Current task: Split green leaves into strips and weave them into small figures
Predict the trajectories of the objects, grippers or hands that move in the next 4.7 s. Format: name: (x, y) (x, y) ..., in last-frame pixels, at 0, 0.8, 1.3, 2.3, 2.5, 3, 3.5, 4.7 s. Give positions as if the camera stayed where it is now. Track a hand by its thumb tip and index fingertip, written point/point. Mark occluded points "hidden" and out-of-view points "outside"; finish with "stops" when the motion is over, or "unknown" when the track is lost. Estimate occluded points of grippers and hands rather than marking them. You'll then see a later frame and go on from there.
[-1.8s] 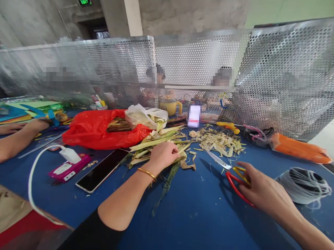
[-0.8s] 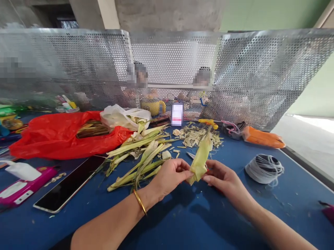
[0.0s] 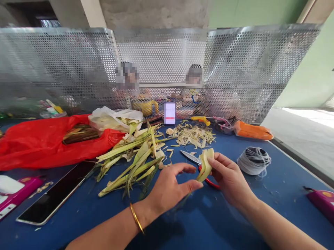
broad pale green tapered leaf: (206, 164) (200, 171) (194, 169) (172, 166) (170, 164) (178, 168) (184, 185) (163, 161)
thin green leaf strip: hidden hidden hidden (253, 127) (209, 155) (214, 135) stops
left hand: (199, 180)/(196, 171) (188, 181)/(189, 185) (183, 161)/(180, 168) (178, 161)/(173, 168) (174, 159)/(170, 164) (184, 163)/(181, 168) (196, 175)/(189, 184) (171, 152)/(166, 160)
right hand: (208, 158)/(208, 162) (205, 161)/(201, 162) (196, 171)/(201, 174) (250, 136)/(249, 137) (216, 165)/(218, 173) (209, 154)/(208, 150) (200, 162)/(203, 169) (199, 175)/(200, 158)

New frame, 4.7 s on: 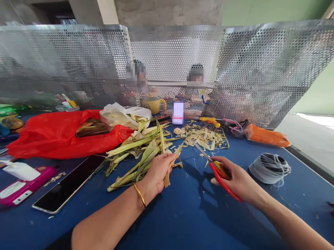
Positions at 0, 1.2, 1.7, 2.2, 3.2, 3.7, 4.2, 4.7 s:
broad pale green tapered leaf: (172, 162) (178, 165) (189, 176) (193, 169) (186, 179) (186, 180) (184, 166) (185, 169)
left hand: (181, 153)/(175, 161) (184, 159)/(181, 165) (188, 167)/(187, 165) (193, 166)/(188, 165) (196, 171)/(195, 171) (196, 168)/(191, 170) (191, 163)/(188, 169) (192, 164)/(190, 170)
right hand: (209, 179)/(210, 161) (212, 170)/(212, 161) (220, 175)/(218, 164) (198, 173)/(206, 179) (193, 166)/(195, 167) (190, 168)/(193, 169) (186, 177)/(189, 177) (187, 178)/(189, 181)

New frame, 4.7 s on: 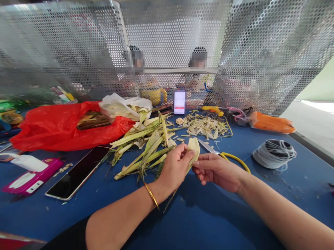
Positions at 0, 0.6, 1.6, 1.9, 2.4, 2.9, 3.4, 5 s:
broad pale green tapered leaf: (190, 156) (190, 153) (190, 156) (192, 156) (196, 157) (194, 157) (193, 156) (182, 144)
left hand: (197, 151)/(195, 157) (197, 148)/(192, 155) (196, 151)/(192, 157) (200, 152)/(196, 157) (203, 156)/(197, 161) (201, 153)/(196, 159) (200, 153)/(194, 159) (184, 143)/(187, 144)
right hand: (192, 164)/(195, 167) (206, 152)/(205, 153) (220, 132)/(222, 133) (200, 150)/(204, 157) (210, 146)/(215, 148) (204, 145)/(206, 153) (220, 136)/(223, 140) (211, 165)/(205, 154)

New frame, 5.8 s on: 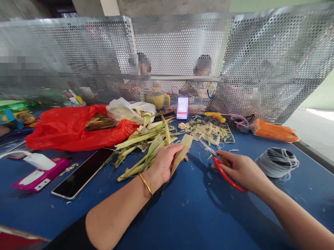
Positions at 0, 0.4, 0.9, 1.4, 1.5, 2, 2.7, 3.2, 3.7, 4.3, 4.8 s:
broad pale green tapered leaf: (188, 157) (191, 161) (192, 160) (192, 161) (193, 163) (206, 191) (204, 199) (205, 200) (203, 190) (198, 190) (203, 188)
right hand: (214, 163)/(213, 155) (208, 166)/(206, 164) (197, 175)/(201, 181) (196, 176)/(210, 180) (196, 179)/(211, 183) (207, 164)/(209, 165) (205, 168)/(208, 171) (207, 170)/(209, 176) (205, 165)/(209, 170) (204, 167)/(208, 171) (204, 166)/(210, 173)

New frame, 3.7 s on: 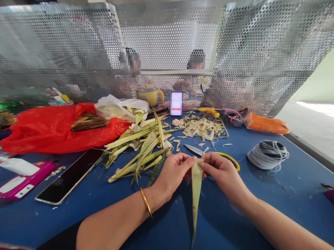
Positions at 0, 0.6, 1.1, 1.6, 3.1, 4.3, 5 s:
broad pale green tapered leaf: (196, 187) (191, 187) (196, 185) (194, 181) (197, 166) (193, 169) (195, 168)
left hand: (197, 159)/(196, 166) (198, 160)/(195, 168) (199, 160)/(196, 169) (198, 158)/(195, 168) (195, 160)/(193, 167) (194, 156)/(199, 159) (199, 159)/(205, 160)
right hand: (197, 162)/(202, 167) (196, 164)/(201, 168) (196, 162)/(203, 169) (193, 164)/(199, 169) (195, 168)/(198, 171) (190, 173)/(200, 181) (193, 171)/(197, 180)

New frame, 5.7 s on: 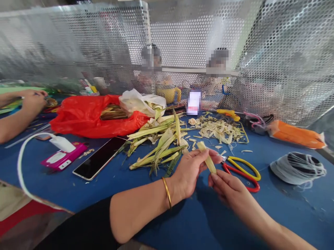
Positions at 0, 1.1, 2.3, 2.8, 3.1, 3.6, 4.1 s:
broad pale green tapered leaf: (208, 160) (178, 143) (168, 119) (174, 132) (177, 134) (176, 137) (160, 135)
left hand: (211, 149)/(216, 155) (179, 146)/(171, 150) (173, 120)/(167, 125) (183, 126)/(188, 130) (184, 128)/(186, 140) (175, 122)/(178, 133) (153, 118)/(150, 122)
right hand: (210, 172)/(210, 185) (206, 179)/(212, 187) (197, 151)/(193, 151) (186, 149)/(184, 160) (182, 152)/(181, 164) (183, 150)/(177, 161) (187, 147)/(188, 160)

